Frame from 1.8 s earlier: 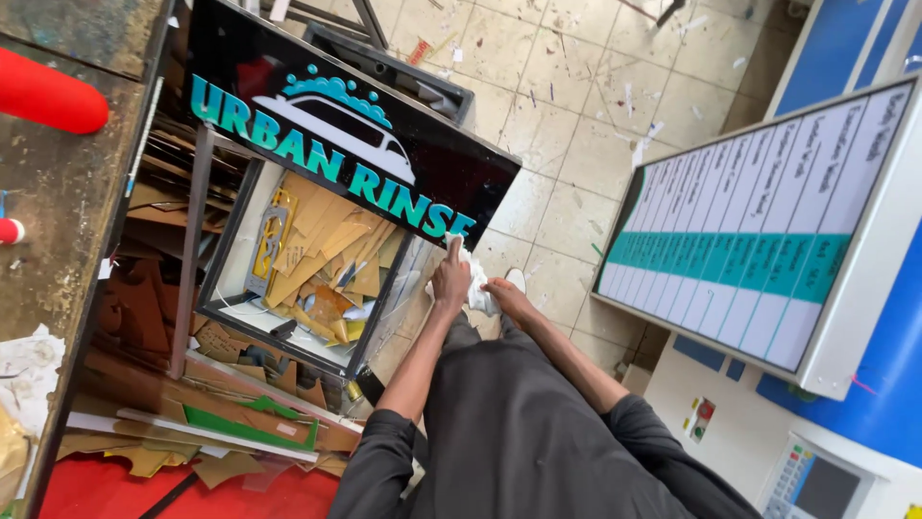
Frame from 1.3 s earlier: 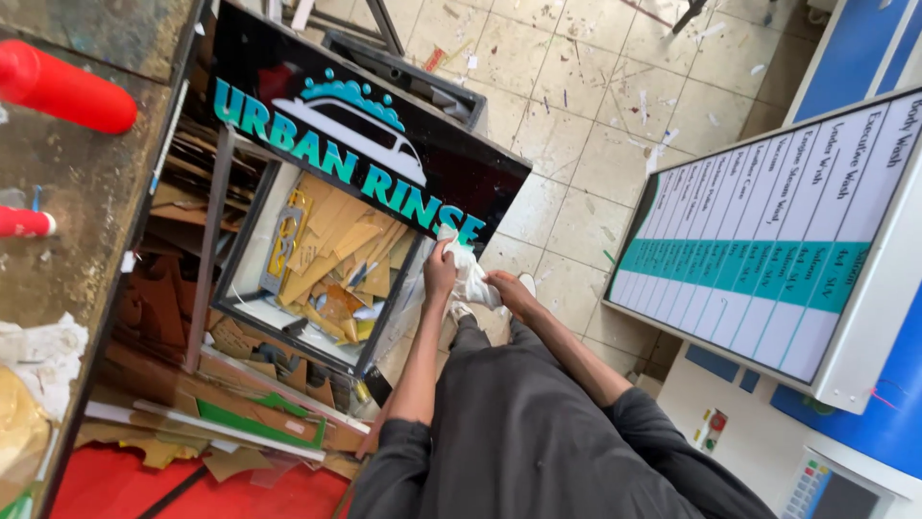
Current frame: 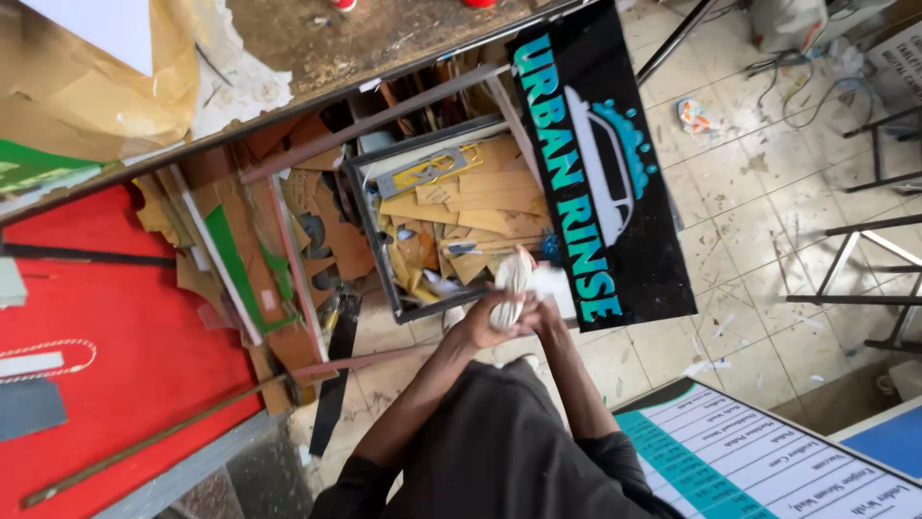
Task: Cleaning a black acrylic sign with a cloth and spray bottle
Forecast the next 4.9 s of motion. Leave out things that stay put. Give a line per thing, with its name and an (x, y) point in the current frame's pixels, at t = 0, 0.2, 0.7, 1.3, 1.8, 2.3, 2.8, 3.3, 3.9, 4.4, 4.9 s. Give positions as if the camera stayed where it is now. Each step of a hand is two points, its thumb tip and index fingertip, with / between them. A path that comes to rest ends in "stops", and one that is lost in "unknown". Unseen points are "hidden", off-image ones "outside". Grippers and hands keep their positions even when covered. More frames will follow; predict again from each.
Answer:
white cloth: (511, 285) (525, 269) (474, 234) (463, 170) (490, 223) (456, 209) (467, 222) (461, 188) (435, 251) (440, 265) (457, 268)
left hand: (525, 292)/(520, 299) (504, 262)/(534, 255) (486, 249)/(479, 253) (497, 179)/(485, 188) (481, 211)/(474, 226) (486, 217)/(483, 218) (477, 227)/(467, 226) (433, 156)/(411, 138) (459, 260)/(458, 254) (449, 280)/(442, 276) (459, 284)/(459, 274)
right hand: (538, 240)/(510, 250) (556, 291)/(499, 204) (437, 176)/(453, 205) (459, 130)/(451, 151) (513, 116)/(514, 129) (429, 165)/(436, 188) (444, 173)/(453, 191) (467, 144)/(450, 103) (400, 220)/(411, 235) (431, 259)/(449, 245) (464, 263)/(469, 248)

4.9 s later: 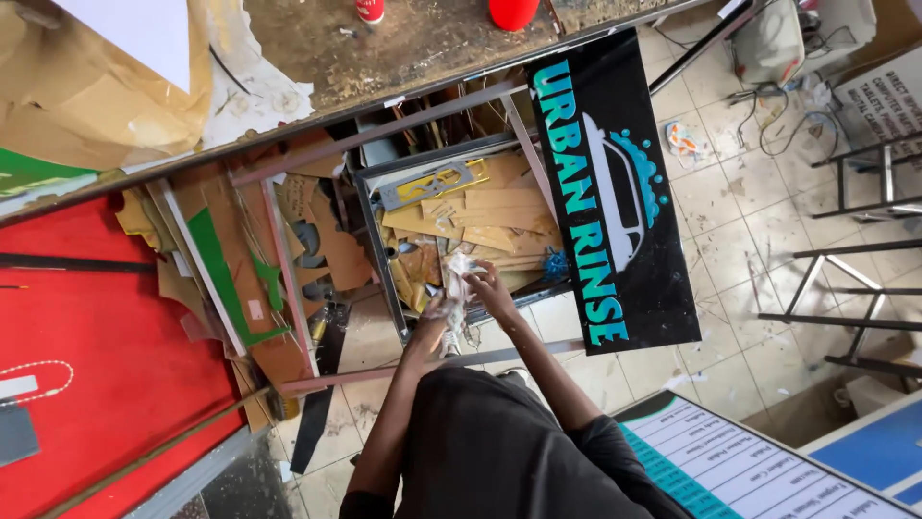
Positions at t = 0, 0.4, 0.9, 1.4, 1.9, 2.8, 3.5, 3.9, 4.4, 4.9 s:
white cloth: (457, 285) (458, 286) (451, 301) (524, 296) (575, 267) (566, 236) (551, 231) (549, 231) (545, 225) (561, 255)
left hand: (459, 301)/(458, 291) (458, 298)/(451, 276) (450, 288)/(444, 278) (504, 284)/(481, 288) (553, 292)/(546, 275) (524, 291)/(519, 286) (519, 277)/(514, 280) (519, 274)/(515, 280) (512, 275)/(509, 280) (517, 284)/(512, 287)
right hand: (464, 280)/(469, 266) (462, 281)/(470, 295) (466, 323)/(478, 326) (586, 305)/(590, 308) (629, 235)/(630, 236) (609, 190)/(623, 169) (589, 175)/(594, 167) (597, 198)/(602, 187) (588, 186)/(594, 170) (625, 251)/(626, 238)

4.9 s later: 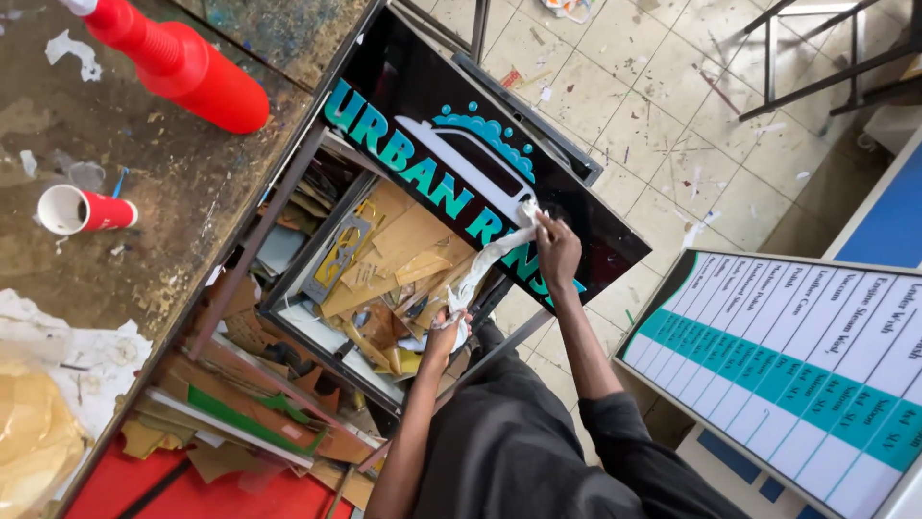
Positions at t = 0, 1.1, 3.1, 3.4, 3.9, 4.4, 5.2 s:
white cloth: (484, 262) (431, 216) (487, 148) (491, 133) (442, 93) (410, 76) (365, 146)
left hand: (467, 309)/(466, 311) (432, 265)/(417, 281) (467, 161)/(465, 150) (506, 162)/(499, 137) (464, 119)/(455, 97) (435, 65)/(406, 39) (342, 121)/(338, 116)
right hand: (535, 229)/(530, 214) (436, 184)/(421, 138) (546, 172)/(542, 149) (504, 161)/(500, 129) (469, 121)/(457, 65) (507, 110)/(527, 128) (508, 107)/(526, 126)

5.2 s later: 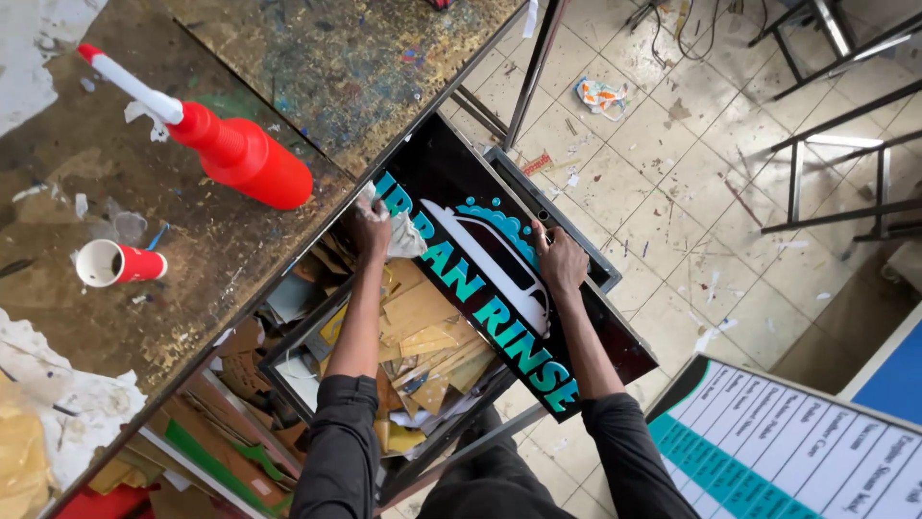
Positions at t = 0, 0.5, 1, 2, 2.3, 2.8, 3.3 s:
white cloth: (392, 228) (374, 214) (368, 226) (558, 327) (498, 211) (497, 177) (640, 347)
black acrylic Urban Rinse sign: (494, 264) (494, 263) (496, 259) (475, 273) (479, 268) (497, 258) (502, 261)
left hand: (375, 203)/(371, 197) (364, 191)/(369, 199) (370, 221)/(363, 210) (395, 290)/(408, 295) (435, 300)/(443, 307) (453, 278)/(457, 282) (458, 305)/(470, 302)
right hand: (533, 221)/(548, 236) (533, 216)/(547, 232) (530, 214)/(544, 228) (578, 279)/(573, 274) (472, 143)/(464, 138) (473, 142)/(466, 127) (640, 320)/(644, 309)

